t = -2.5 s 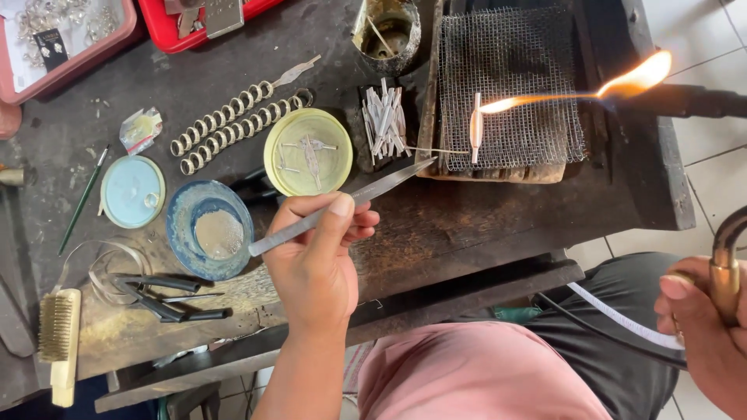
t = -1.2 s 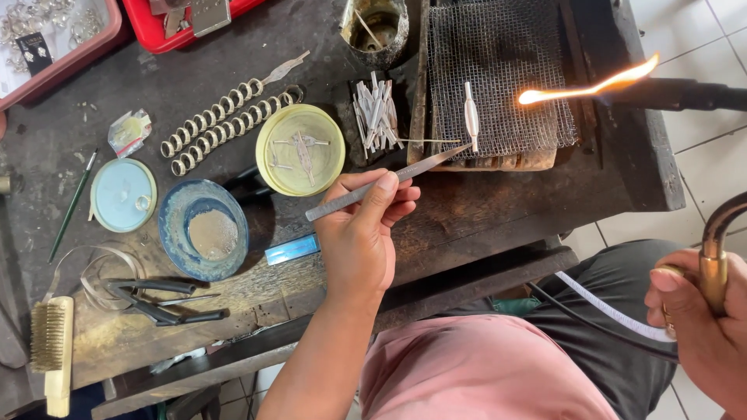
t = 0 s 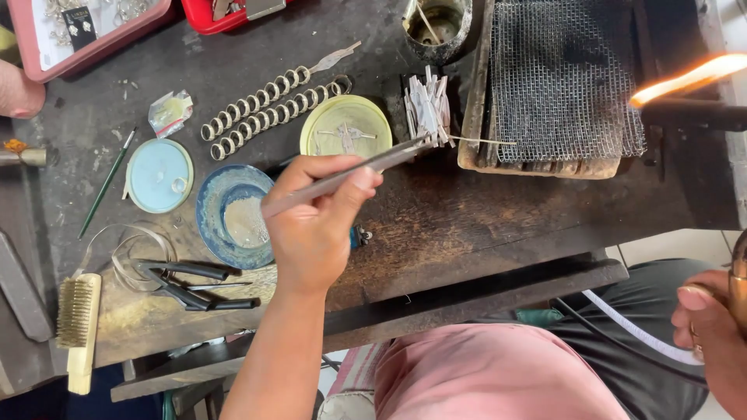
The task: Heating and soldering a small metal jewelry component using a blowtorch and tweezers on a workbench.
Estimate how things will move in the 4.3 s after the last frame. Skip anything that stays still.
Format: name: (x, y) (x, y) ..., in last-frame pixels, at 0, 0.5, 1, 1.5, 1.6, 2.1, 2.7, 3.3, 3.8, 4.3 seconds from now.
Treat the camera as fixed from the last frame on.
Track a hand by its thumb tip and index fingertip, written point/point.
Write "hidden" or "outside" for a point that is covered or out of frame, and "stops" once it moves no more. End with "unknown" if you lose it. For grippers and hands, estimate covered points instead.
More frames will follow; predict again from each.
steel tweezers: (348, 177) (393, 206) (351, 225) (263, 208) (263, 207) (252, 190) (250, 174) (257, 166) (255, 155) (448, 110)
curved blowtorch with brass handle: (724, 118) (736, 131) outside (664, 136) (668, 135) (705, 323) (703, 302) (703, 298) (701, 294) outside
flat tapered silver piece: (347, 140) (347, 140) (347, 140) (347, 140) (347, 140) (347, 140) (347, 140) (347, 140) (357, 133) (547, 102)
left hand: (367, 177)/(359, 167) (410, 202)/(404, 199) (372, 210)/(356, 205) (278, 198)/(270, 203) (277, 197)/(270, 203) (267, 182)/(267, 185) (264, 164)/(268, 164) (272, 154)/(277, 155) (259, 149)/(262, 147) (453, 102)/(452, 106)
right hand: (690, 291)/(681, 308) (676, 300)/(666, 315) (645, 297)/(643, 301) (647, 319)/(645, 325) (646, 320)/(648, 328) (693, 288)/(685, 298) (692, 261)/(680, 268) (698, 261)/(684, 269) (691, 259)/(680, 269) (700, 268)/(690, 280)

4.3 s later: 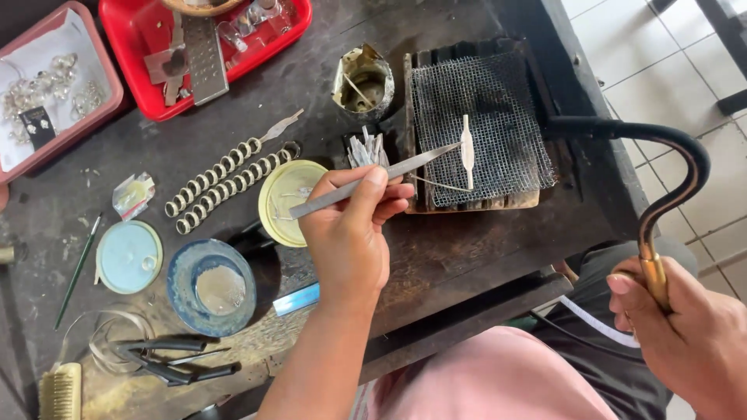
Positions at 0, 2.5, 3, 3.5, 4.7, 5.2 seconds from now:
steel tweezers: (375, 180) (217, 301) (313, 370) (328, 336) (503, 226) (502, 220)
curved blowtorch with brass handle: (691, 152) hidden (650, 319) (649, 322) (646, 165) (653, 168)
small thin silver rod: hidden (273, 224) (356, 275) (356, 272) (508, 151) (506, 149)
left hand: (377, 173)/(378, 175) (226, 294)/(228, 288) (327, 354)/(316, 347) (338, 323)/(332, 325) (507, 200)/(504, 214) (506, 195)/(505, 216)

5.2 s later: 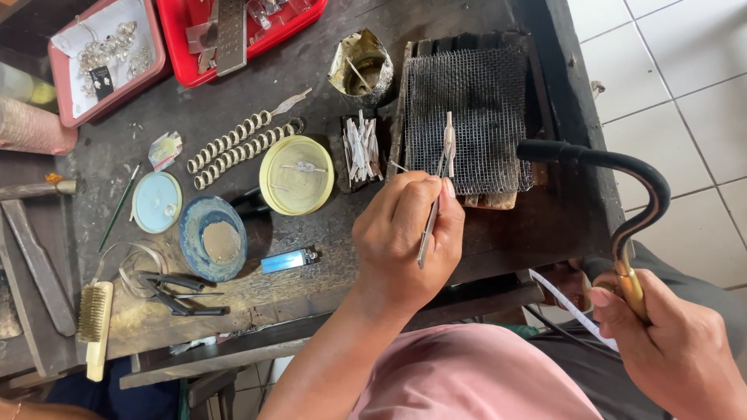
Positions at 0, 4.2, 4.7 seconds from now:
steel tweezers: (434, 208) (301, 239) (301, 239)
curved blowtorch with brass handle: (656, 184) hidden (662, 337)
left hand: (441, 185)/(437, 204) (356, 195)/(381, 198) (264, 299)/(312, 328)

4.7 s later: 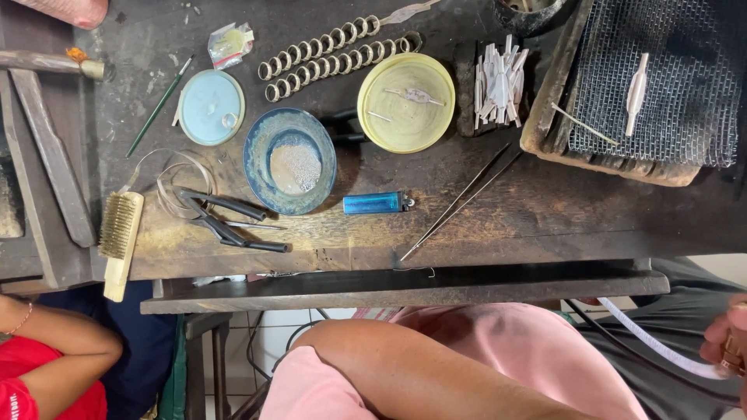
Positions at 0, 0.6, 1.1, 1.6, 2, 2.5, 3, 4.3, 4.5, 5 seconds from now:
curved blowtorch with brass handle: (736, 348) outside outside outside outside outside outside (742, 268) outside outside
blue lighter: (377, 203) (377, 203) (377, 203) (377, 203) (395, 202) (385, 214) (568, 319) (627, 259) (632, 253) (618, 257)
left hand: (483, 251)/(567, 300) (484, 178)/(516, 202) (520, 185)/(551, 185) (496, 204)/(498, 267) (386, 223)/(393, 195) (389, 219)/(384, 190) (576, 324)/(591, 309) (601, 179)/(681, 278) (632, 191)/(685, 278) (591, 182)/(680, 283)
right hand: (728, 309)/(718, 306) (712, 297)/(695, 311) (718, 299)/(698, 312) (718, 301)/(702, 319) (715, 298)/(706, 309) (735, 302)/(729, 310) (695, 321)/(710, 329) (637, 358)/(634, 355) stops

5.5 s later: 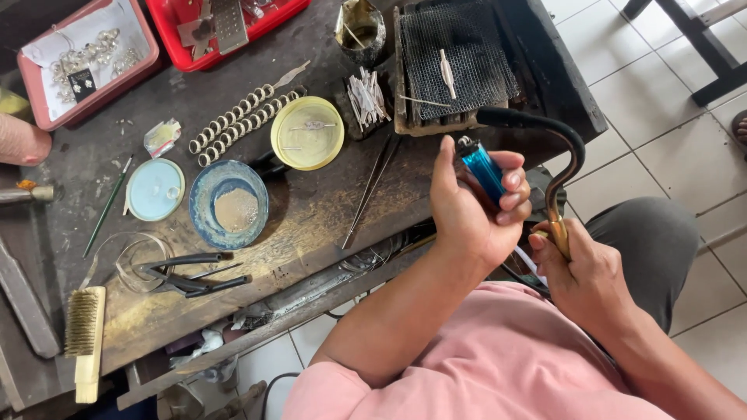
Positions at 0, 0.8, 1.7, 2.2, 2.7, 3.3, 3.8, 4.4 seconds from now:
steel tweezers: (370, 192) (370, 192) (370, 192) (377, 190) (347, 169) (416, 143) (428, 145) (429, 143)
curved blowtorch with brass handle: (574, 142) (558, 159) (604, 72) (612, 93) (622, 85) (625, 91) (625, 108) (624, 107)
blue lighter: (482, 169) (476, 161) (325, 204) (313, 205) stops
left hand: (449, 139)/(514, 162) (453, 138)/(507, 149) (320, 212)/(310, 185) (351, 225)/(349, 229) (333, 167)/(324, 160) (426, 112)/(414, 90) (437, 111)/(424, 91) (437, 109)/(425, 87)
right hand: (542, 242)/(551, 246) (544, 239)/(550, 235) (581, 185)/(588, 192) (600, 181)/(607, 185) (607, 167)/(610, 170) (601, 169)/(607, 172) (600, 177)/(607, 171) (598, 177)/(606, 174)

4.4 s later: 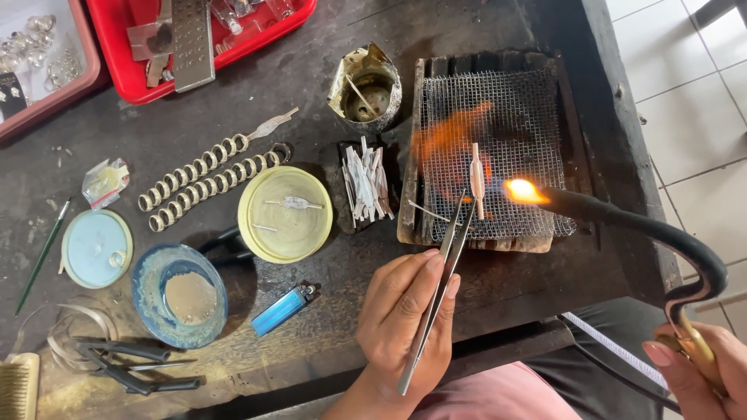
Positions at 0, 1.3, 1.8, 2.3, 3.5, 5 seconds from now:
steel tweezers: (437, 294) (428, 289) (426, 287) (416, 283) (429, 262) (432, 272)
curved blowtorch with brass handle: (704, 259) (733, 221) (730, 225) (736, 213) (704, 239) (725, 244)
left hand: (454, 281)/(442, 261) (448, 280)/(439, 258) (445, 277)/(436, 257) (436, 272)/(425, 248) (449, 252)/(438, 232) (454, 261)/(442, 240)
right hand: (647, 343)/(657, 336) (663, 346)/(669, 334) (662, 346)/(664, 340) (673, 339)/(679, 329) (662, 338)/(671, 322) (671, 343)/(679, 330)

